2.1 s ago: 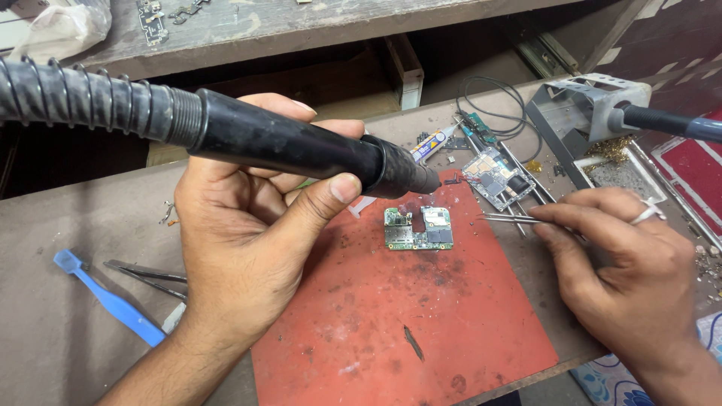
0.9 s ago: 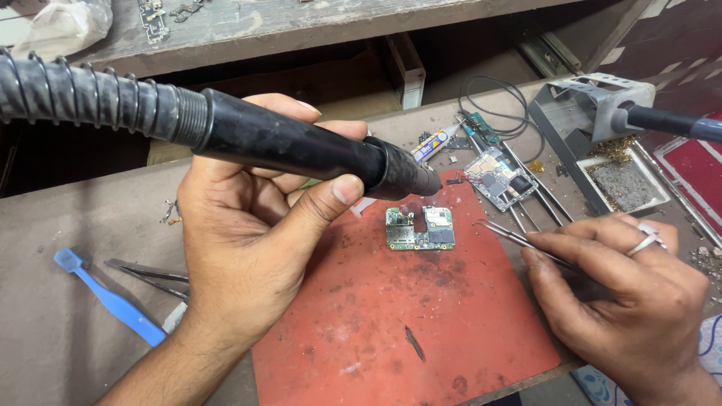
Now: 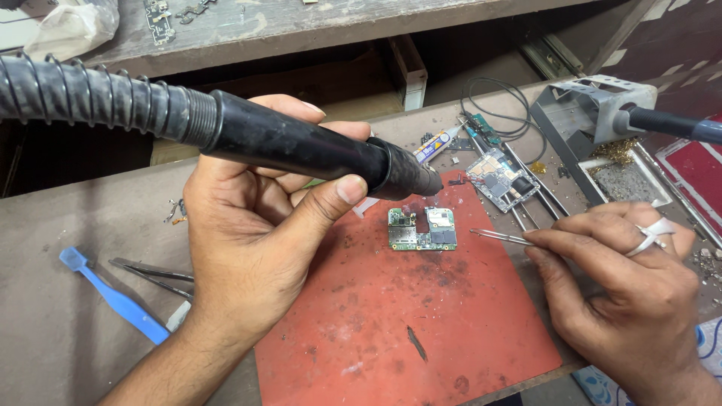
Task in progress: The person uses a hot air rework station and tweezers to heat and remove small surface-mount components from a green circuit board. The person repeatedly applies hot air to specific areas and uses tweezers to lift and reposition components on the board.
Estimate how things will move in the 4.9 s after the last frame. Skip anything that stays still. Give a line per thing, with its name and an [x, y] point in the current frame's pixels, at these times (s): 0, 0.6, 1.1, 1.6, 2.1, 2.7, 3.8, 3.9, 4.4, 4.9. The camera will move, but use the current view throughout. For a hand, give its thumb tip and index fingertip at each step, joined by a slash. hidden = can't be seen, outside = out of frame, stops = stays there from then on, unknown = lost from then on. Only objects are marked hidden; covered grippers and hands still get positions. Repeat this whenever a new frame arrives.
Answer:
black hot air gun: [317, 151] [318, 153] [318, 154] [319, 156] [300, 144] [309, 145] [310, 146] stops
silver curved-tip tweezers: [517, 239] [517, 239] [516, 239] [493, 237] [482, 247] [477, 245] [473, 258] stops
left hand: [351, 185]/[311, 122] [352, 186]/[313, 125] [352, 187]/[313, 126] [354, 188]/[321, 127] [336, 177]/[303, 98] [348, 187]/[313, 83] [350, 188]/[315, 85] [350, 187]/[315, 84] [347, 187]/[314, 83] [348, 191]/[318, 90]
right hand: [539, 253]/[538, 235] [538, 253]/[539, 239] [539, 255]/[541, 242] [516, 248]/[522, 233] [505, 255]/[510, 244] [498, 253]/[502, 243] [491, 270]/[496, 256] stops

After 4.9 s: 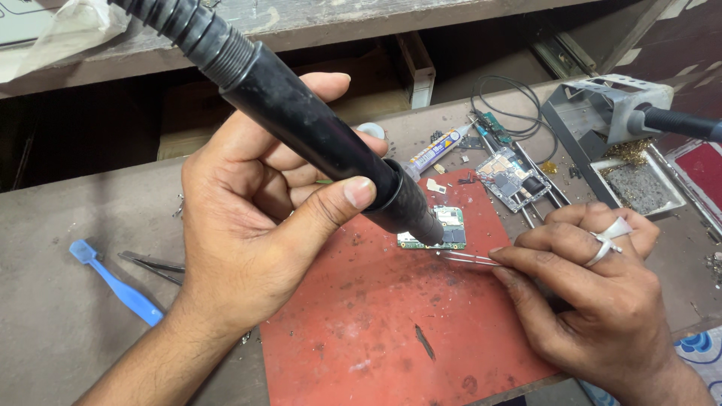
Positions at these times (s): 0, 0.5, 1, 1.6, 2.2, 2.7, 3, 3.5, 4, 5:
silver curved-tip tweezers: [483, 261] [482, 257] [485, 258] [489, 257] [488, 261] [491, 260] [486, 261] [488, 261] [486, 261] [481, 240]
right hand: [499, 273]/[503, 260] [501, 271]/[504, 258] [503, 270]/[507, 259] [509, 267]/[515, 256] [507, 273]/[511, 264] [507, 269]/[512, 262] [505, 273]/[507, 263] [501, 274]/[507, 260] [503, 275]/[509, 260] [504, 245]/[505, 234]

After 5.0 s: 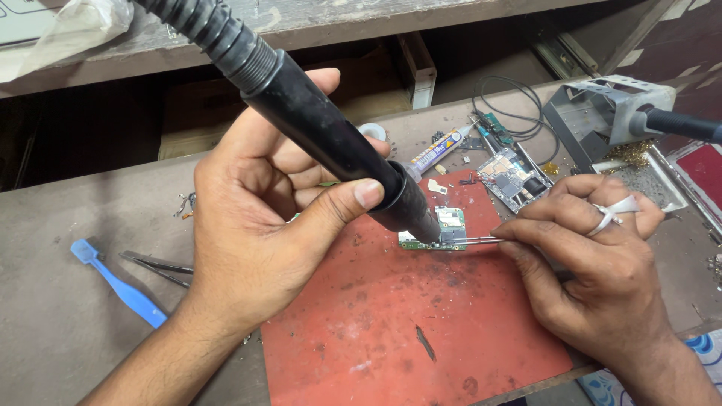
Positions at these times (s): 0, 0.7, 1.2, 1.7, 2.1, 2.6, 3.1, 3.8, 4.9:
black hot air gun: [337, 145] [339, 146] [327, 141] stops
left hand: [371, 188]/[330, 77] [371, 188]/[331, 76] [361, 179]/[315, 66] [353, 177]/[311, 70] [353, 175]/[307, 73] [352, 176]/[310, 71] [352, 174]/[310, 74] [357, 174]/[314, 70] [358, 175]/[315, 64]
right hand: [506, 245]/[507, 234] [504, 252]/[503, 239] [504, 254]/[503, 240] [508, 249]/[512, 240] [501, 258]/[503, 249] stops

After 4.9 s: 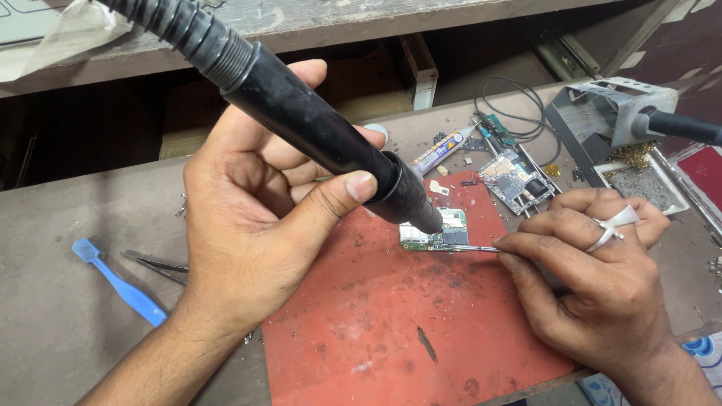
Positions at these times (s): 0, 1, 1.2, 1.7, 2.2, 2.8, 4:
silver curved-tip tweezers: [485, 249] [497, 237] [503, 231] [500, 233] [499, 233] [496, 238] [493, 238]
left hand: [359, 175]/[317, 64] [358, 176]/[319, 68] [356, 181]/[332, 92] [370, 191]/[344, 88] [371, 190]/[340, 81] [371, 187]/[339, 76] [370, 186]/[341, 73]
right hand: [504, 259]/[509, 252] [517, 246]/[523, 238] [522, 243]/[525, 233] [519, 243]/[522, 232] [520, 244]/[523, 234] [516, 248]/[520, 239] [512, 249]/[518, 240]

